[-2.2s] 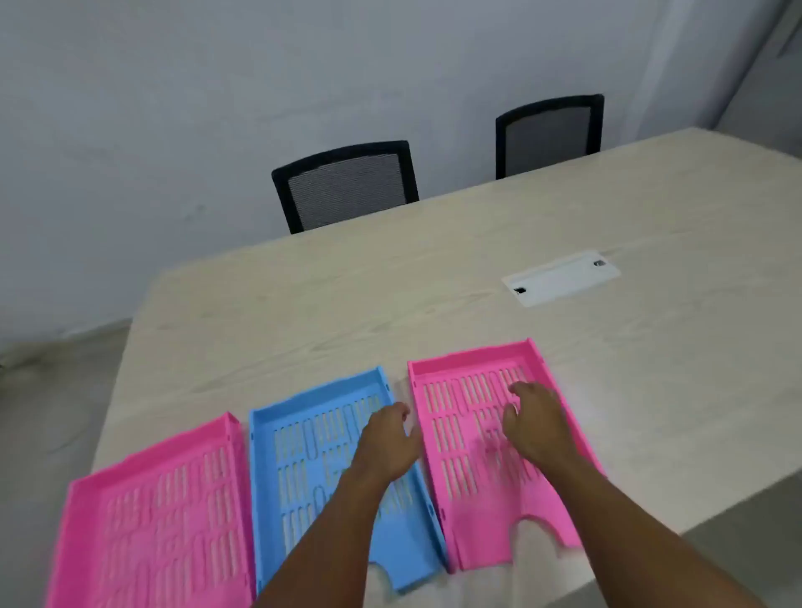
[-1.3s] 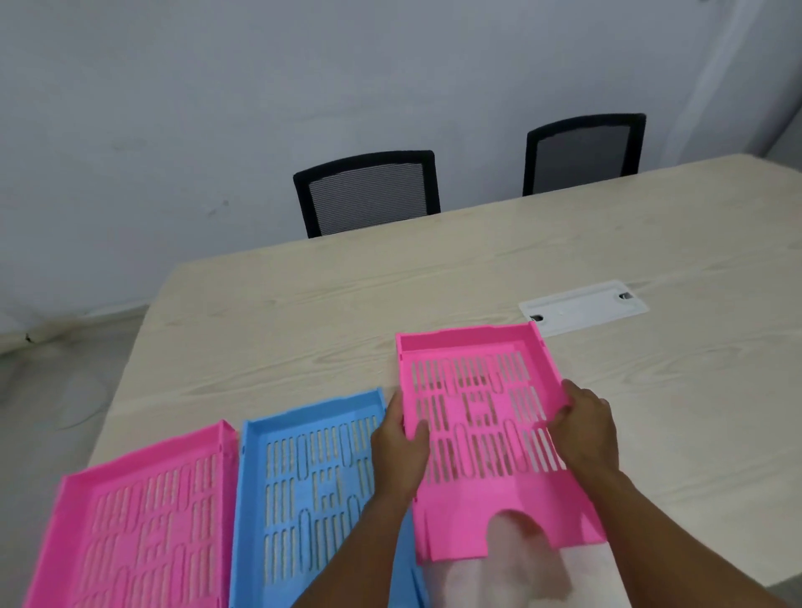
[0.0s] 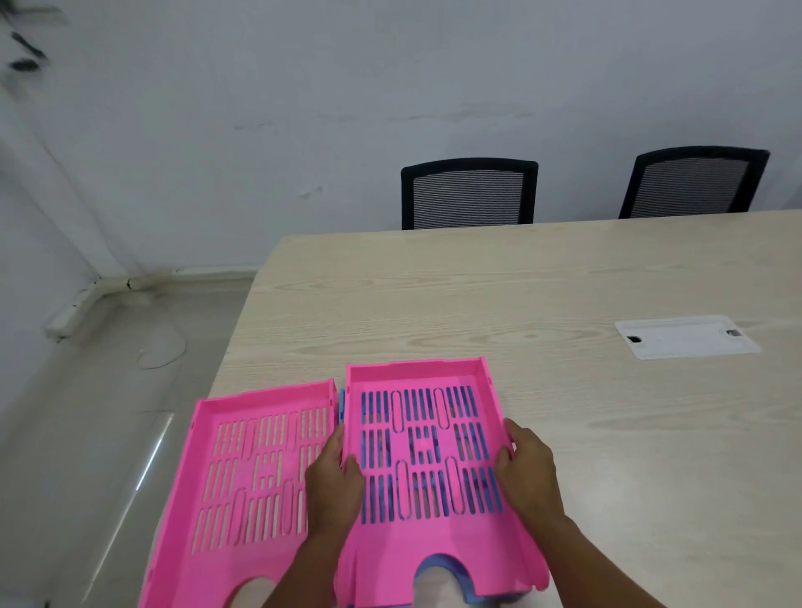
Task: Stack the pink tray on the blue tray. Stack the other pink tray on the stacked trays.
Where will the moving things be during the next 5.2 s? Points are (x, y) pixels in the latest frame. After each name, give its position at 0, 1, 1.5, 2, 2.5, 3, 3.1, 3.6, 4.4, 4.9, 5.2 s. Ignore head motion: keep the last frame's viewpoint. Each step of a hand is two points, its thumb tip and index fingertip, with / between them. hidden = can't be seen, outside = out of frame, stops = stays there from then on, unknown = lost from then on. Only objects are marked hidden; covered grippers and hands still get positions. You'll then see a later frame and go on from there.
pink slotted plastic tray: (429, 470) (421, 473) (422, 476) (441, 467) (452, 443) (449, 434) (447, 433) (453, 442) stops
blue slotted plastic tray: (426, 489) (426, 489) (426, 489) (440, 483) (450, 461) (448, 450) (452, 459) stops
pink slotted plastic tray: (254, 493) (254, 493) (254, 493) (254, 493) (254, 493) (254, 493) (254, 493) (254, 493) (255, 495) (254, 449) (331, 419)
left hand: (349, 462)/(341, 424) (340, 471)/(330, 435) (339, 470)/(329, 434) (365, 454)/(354, 415) (377, 441)/(366, 399) (370, 417)/(359, 393) (357, 419)/(349, 396) (242, 464)/(244, 444) (179, 509)/(162, 488) (163, 475)/(168, 461) (245, 432)/(237, 402)
right hand: (511, 448)/(498, 431) (501, 439)/(490, 417) (501, 448)/(486, 431) (523, 442)/(505, 461) (528, 419)/(515, 438) (514, 407)/(514, 387) (503, 402)/(504, 383) (371, 418)/(373, 399) (324, 482)/(323, 454) (334, 412)/(332, 381) (413, 388)/(412, 358)

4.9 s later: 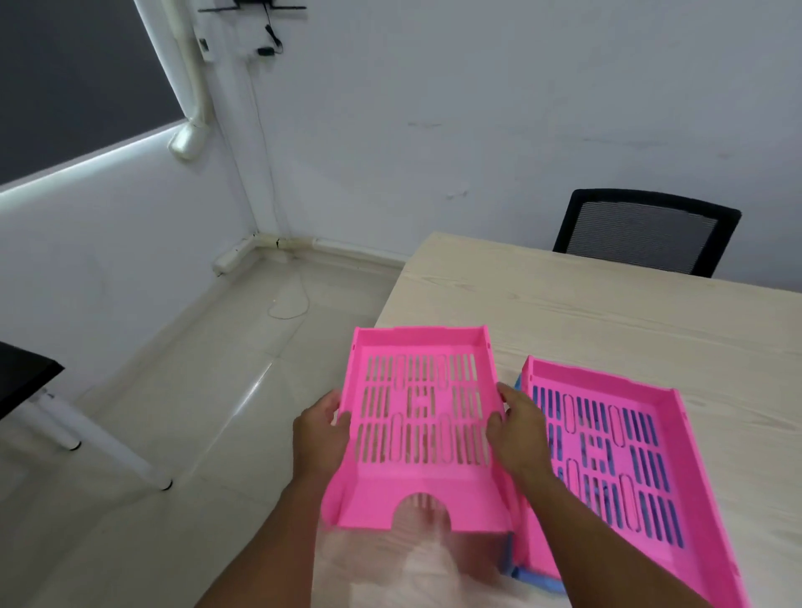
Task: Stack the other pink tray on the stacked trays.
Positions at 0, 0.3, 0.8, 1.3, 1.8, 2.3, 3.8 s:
pink slotted plastic tray: (608, 476) (608, 476) (608, 476) (608, 476) (608, 476) (625, 492) (521, 495)
blue slotted plastic tray: (597, 491) (597, 491) (597, 491) (597, 491) (597, 491) (605, 505) (511, 504)
pink slotted plastic tray: (420, 424) (501, 422) (624, 463) (642, 472) (636, 468) (624, 467) (518, 481)
left hand: (344, 419)/(349, 408) (421, 406)/(416, 376) (534, 431)/(533, 399) (553, 438)/(543, 405) (548, 427)/(547, 406) (572, 404)/(551, 416) (448, 469)/(449, 469)
right hand: (498, 415)/(497, 385) (591, 419)/(593, 388) (737, 472)/(721, 440) (754, 480)/(743, 447) (744, 480)/(741, 445) (709, 459)/(689, 465) (580, 425)/(548, 441)

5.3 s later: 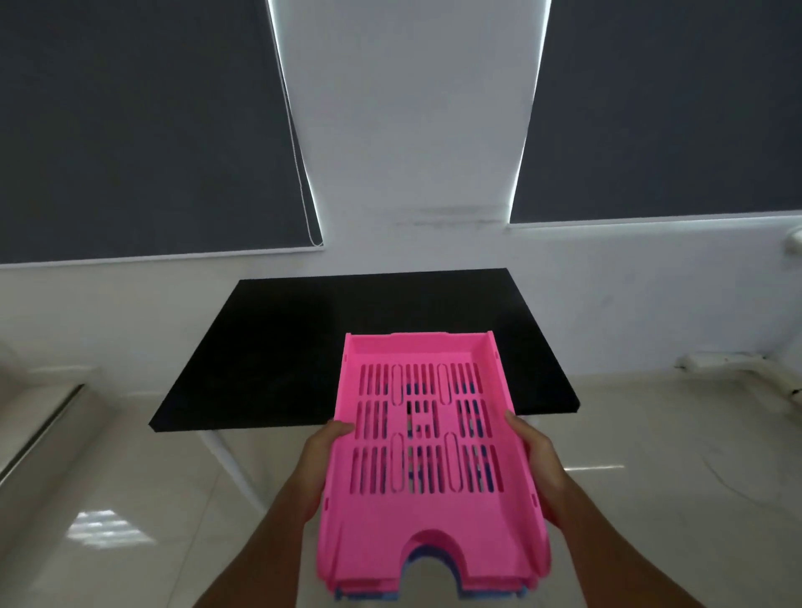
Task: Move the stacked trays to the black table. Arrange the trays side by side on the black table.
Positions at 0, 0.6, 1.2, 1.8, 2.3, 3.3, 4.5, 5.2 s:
pink slotted plastic tray: (426, 460) (383, 345) (378, 312) (382, 314) (382, 314) (382, 314) (380, 332) (298, 334)
blue slotted plastic tray: (426, 470) (386, 361) (381, 329) stops
pink slotted plastic tray: (425, 449) (385, 346) (380, 315) (395, 296) (478, 301) (484, 329) stops
left hand: (353, 431)/(371, 433) (338, 322)/(345, 333) (338, 296)/(342, 288) (351, 271)/(359, 260) (438, 274)/(440, 263) (449, 303)/(450, 294) (339, 311)/(344, 311) (243, 306)/(252, 308)
right hand: (497, 416)/(472, 433) (427, 313)/(416, 329) (417, 284)/(411, 289) (436, 271)/(430, 269) (524, 273)/(520, 265) (525, 301)/(517, 301) (423, 308)/(422, 308) (335, 299)/(334, 298)

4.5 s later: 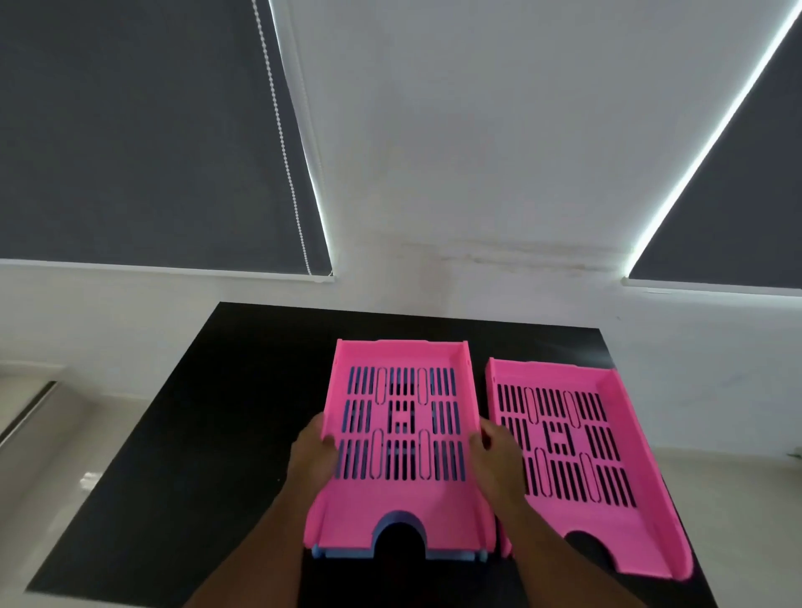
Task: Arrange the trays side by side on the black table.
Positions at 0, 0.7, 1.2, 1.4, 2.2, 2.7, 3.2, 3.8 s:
pink slotted plastic tray: (401, 441) (281, 417) (271, 447) (275, 446) (268, 444) stops
blue slotted plastic tray: (401, 454) (401, 454) (401, 454) (401, 454) (401, 454) (407, 455) (410, 450) (415, 426)
left hand: (336, 431)/(346, 428) (182, 410)/(197, 411) (163, 443)/(177, 443) (167, 445)/(180, 444) (311, 417)/(290, 396) (345, 454)/(330, 416) (347, 447)/(334, 420) (354, 422)/(345, 395)
right hand: (475, 436)/(472, 428) (334, 404)/(333, 394) (297, 431)/(291, 416) (300, 434)/(296, 421) (445, 427)/(444, 422) (475, 466)/(500, 432) (476, 461)/(486, 435) (478, 440)/(486, 418)

